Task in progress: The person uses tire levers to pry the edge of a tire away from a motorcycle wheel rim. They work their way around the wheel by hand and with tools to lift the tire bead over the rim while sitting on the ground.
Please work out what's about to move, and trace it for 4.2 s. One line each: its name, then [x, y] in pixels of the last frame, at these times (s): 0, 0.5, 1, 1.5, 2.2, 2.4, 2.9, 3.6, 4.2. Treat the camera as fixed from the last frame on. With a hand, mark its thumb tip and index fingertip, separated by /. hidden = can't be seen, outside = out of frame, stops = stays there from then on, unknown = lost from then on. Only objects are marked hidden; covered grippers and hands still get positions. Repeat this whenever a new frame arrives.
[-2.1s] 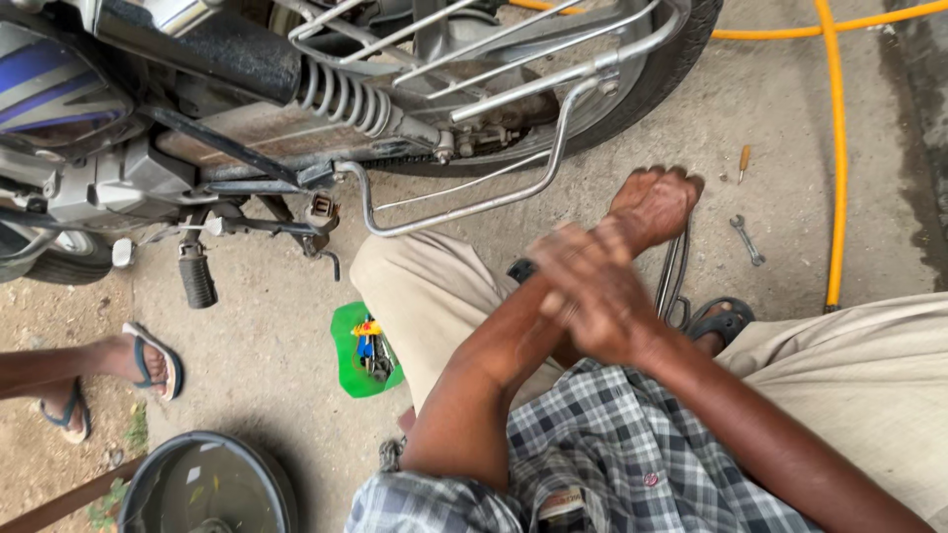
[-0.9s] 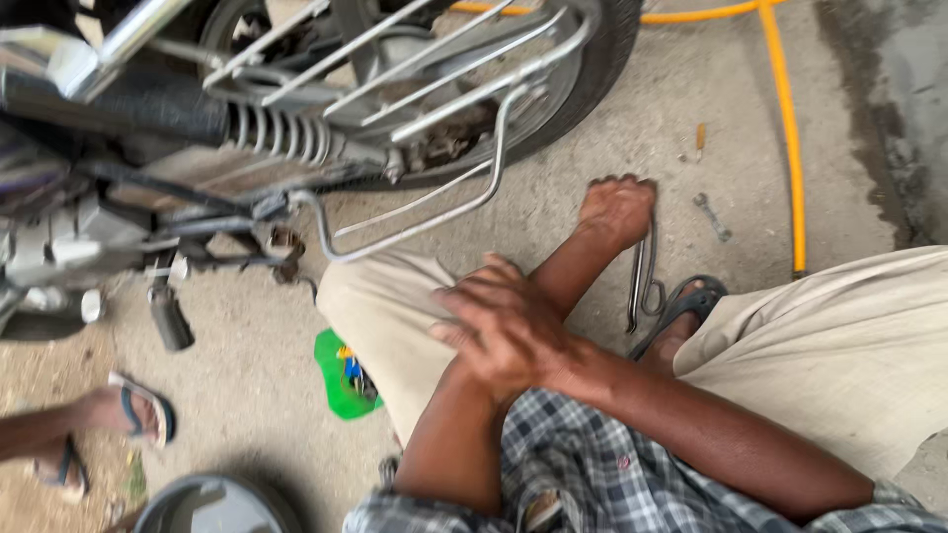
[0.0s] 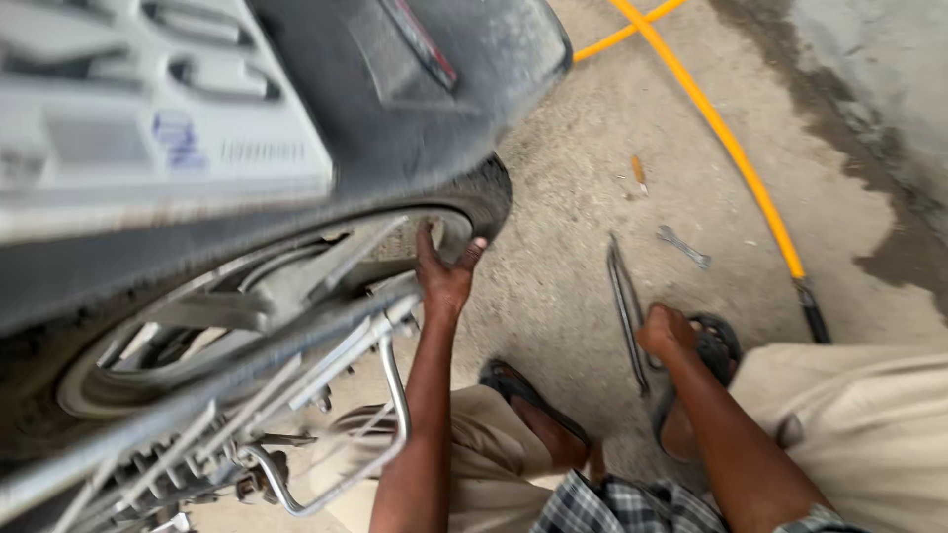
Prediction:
dark tire lever with looped handle: [631, 296] [634, 297] [603, 291] [559, 330] [580, 232] [582, 202] [551, 268] [503, 296] [498, 321]
motorcycle rear wheel with tire: [267, 314] [277, 352] [202, 348] [193, 348] stops
left hand: [486, 241]/[426, 219] [487, 237]/[457, 226] [431, 217]/[421, 212] [402, 206]/[379, 192] [409, 205]/[380, 187] [406, 218]/[382, 201] [413, 228]/[383, 206] [416, 200]/[376, 187] [614, 467]/[577, 345]
right hand: [648, 331]/[654, 321] [641, 332]/[652, 315] [600, 357]/[601, 300] [624, 411]/[607, 341] [613, 254]/[589, 228] [606, 224]/[581, 208] [591, 301]/[568, 262] [552, 353]/[532, 304] [578, 372]/[555, 353]

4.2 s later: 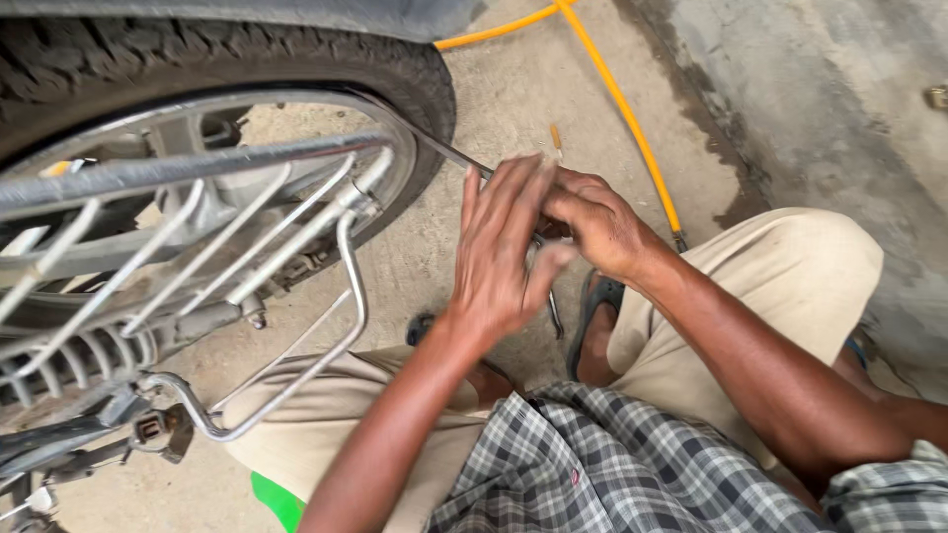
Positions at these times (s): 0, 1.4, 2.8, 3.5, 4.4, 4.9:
dark tire lever with looped handle: [467, 163] hidden [499, 160] [509, 202] [543, 185] [563, 195]
shiny steel tire lever: [552, 308] [552, 308] [552, 308] [461, 264] [412, 307] [399, 341]
left hand: [571, 249]/[536, 161] [579, 214]/[552, 187] [562, 239]/[554, 221] [583, 314]/[588, 295] [626, 288]/[624, 279] [629, 312]/[629, 285]
right hand: [535, 201]/[513, 201] [509, 249]/[507, 227] [543, 288]/[549, 271] [481, 310]/[483, 298] [431, 347]/[426, 334] [407, 376]/[399, 366]

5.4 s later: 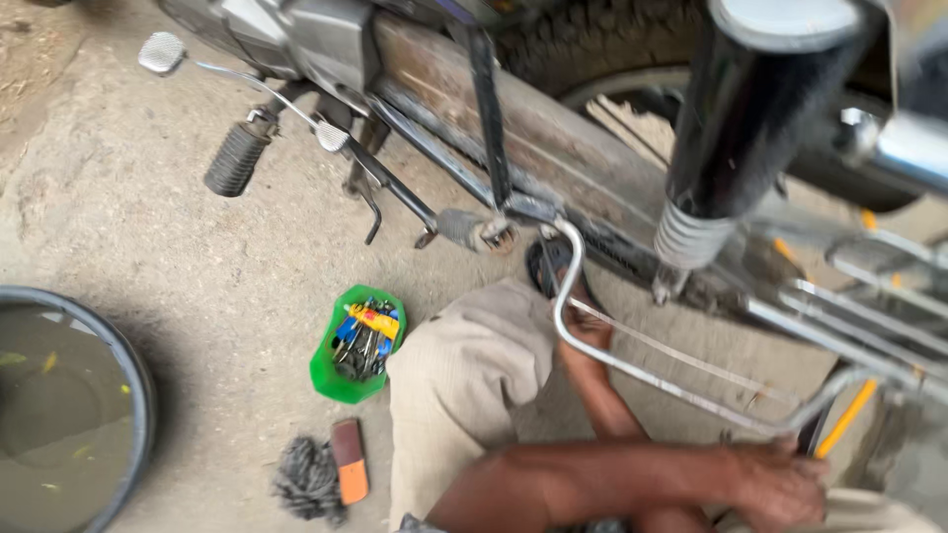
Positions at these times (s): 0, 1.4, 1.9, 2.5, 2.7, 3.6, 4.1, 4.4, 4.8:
dark tire lever with looped handle: [815, 419] [849, 376] [807, 369] [808, 349] [805, 351] [763, 331] [795, 318] [822, 318] [858, 316]
shiny steel tire lever: [560, 289] [647, 250] [629, 198] [813, 394] [813, 381] [776, 315] [932, 335] [879, 273] [873, 274]
left hand: [804, 524]/[814, 512] [796, 468]/[782, 452] [769, 430]/[758, 423] [780, 464]/[777, 447] [777, 465]/[768, 451] [708, 392]/[706, 388] [762, 424]/[745, 402] [787, 414]/[802, 403] [822, 390]/[842, 326]
right hand: [567, 307]/[571, 293] [686, 358]/[701, 317] [639, 299]/[649, 262] outside/[859, 519] [825, 532]/[851, 499] [779, 451]/[802, 416] [892, 362]/[888, 363] [862, 287]/[846, 296] [865, 294]/[866, 280]

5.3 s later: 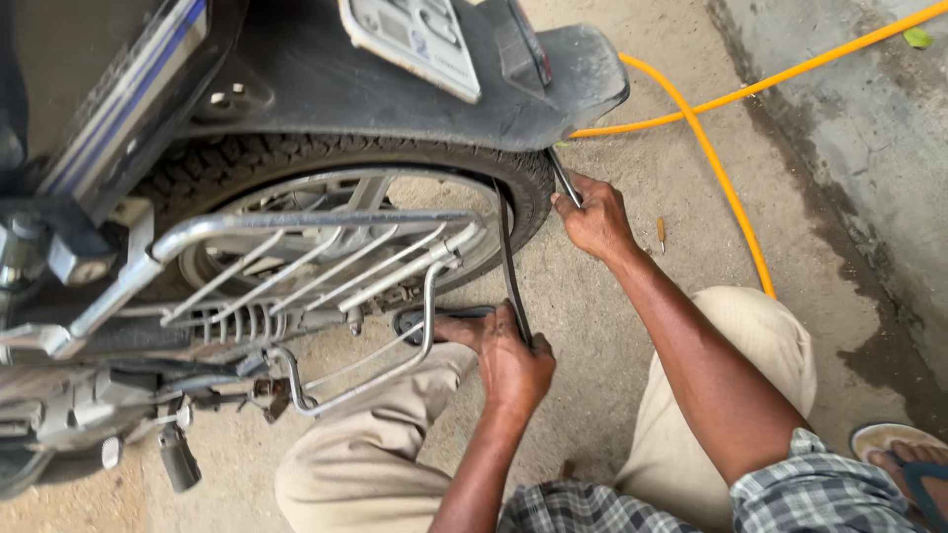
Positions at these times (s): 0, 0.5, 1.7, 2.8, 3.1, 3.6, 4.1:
dark tire lever with looped handle: [510, 274] [485, 256] [468, 267] [441, 275] [438, 268] [445, 243] [450, 221]
shiny steel tire lever: [564, 178] [572, 178] [587, 229] [519, 271] [496, 285] [482, 283] [483, 270]
left hand: [533, 343]/[498, 303] [487, 334]/[477, 303] [466, 328]/[455, 294] [436, 315]/[431, 281] [428, 315]/[423, 284] [430, 309]/[413, 286] [465, 280]/[461, 280]
right hand: [561, 203]/[562, 180] [560, 199]/[566, 186] [637, 254]/[655, 255] [518, 339]/[526, 344] [474, 347]/[481, 351] [453, 313]/[451, 316] [469, 305]/[471, 304]

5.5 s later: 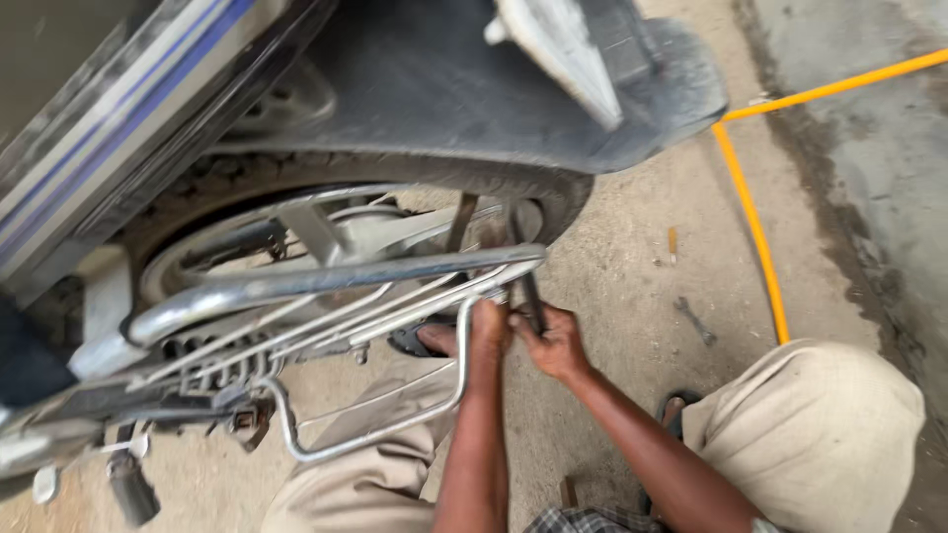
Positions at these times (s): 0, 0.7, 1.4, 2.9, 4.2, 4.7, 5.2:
dark tire lever with looped handle: [461, 230] [435, 223] stops
shiny steel tire lever: [529, 284] [591, 244] [598, 194] [511, 307] [630, 209] [606, 240] [604, 248]
motorcycle rear wheel with tire: [341, 266] [302, 263] [308, 276] stops
left hand: [507, 276]/[501, 269] [529, 228]/[469, 213] [536, 200]/[507, 205] [460, 225]/[487, 222] [534, 209]/[506, 196] [522, 201]/[501, 190] [527, 206]/[507, 196]
right hand: [511, 314]/[520, 321] [631, 279]/[622, 250] [638, 196]/[649, 201] [508, 390]/[494, 393] [707, 217]/[711, 218] [678, 245]/[688, 256] [667, 275]/[681, 279]

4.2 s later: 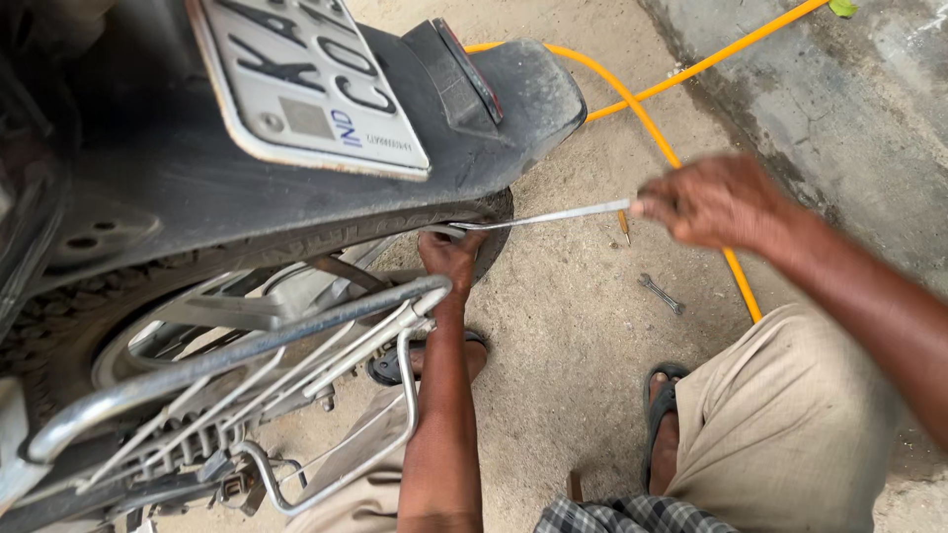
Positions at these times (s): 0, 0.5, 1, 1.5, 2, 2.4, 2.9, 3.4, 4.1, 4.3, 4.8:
shiny steel tire lever: [570, 213] [554, 246] [548, 257] [491, 315] [498, 289] [529, 277] [561, 242] [552, 227] [510, 307] [468, 308] [524, 313]
motorcycle rear wheel with tire: [274, 333] [274, 333] [274, 333] [274, 333] [274, 333] [257, 348] [272, 338] [272, 338] [272, 338] [272, 338] [252, 343]
left hand: [484, 227]/[458, 218] [471, 221]/[452, 213] [478, 225]/[457, 219] [436, 247]/[425, 240] [413, 263]/[407, 249] [402, 256]/[391, 236] [446, 228]/[454, 222] [488, 223]/[463, 221] [448, 260]/[431, 249] [461, 254]/[442, 240] [473, 253]/[453, 234]
right hand: [640, 210]/[650, 207] [621, 240]/[635, 247] [609, 274]/[628, 273] [508, 379]/[511, 391] [512, 319]/[525, 323] [568, 300]/[573, 277] [613, 250]/[619, 244] [596, 222]/[619, 228] [541, 350]/[543, 362] [480, 350]/[484, 370] [551, 343]/[559, 347]

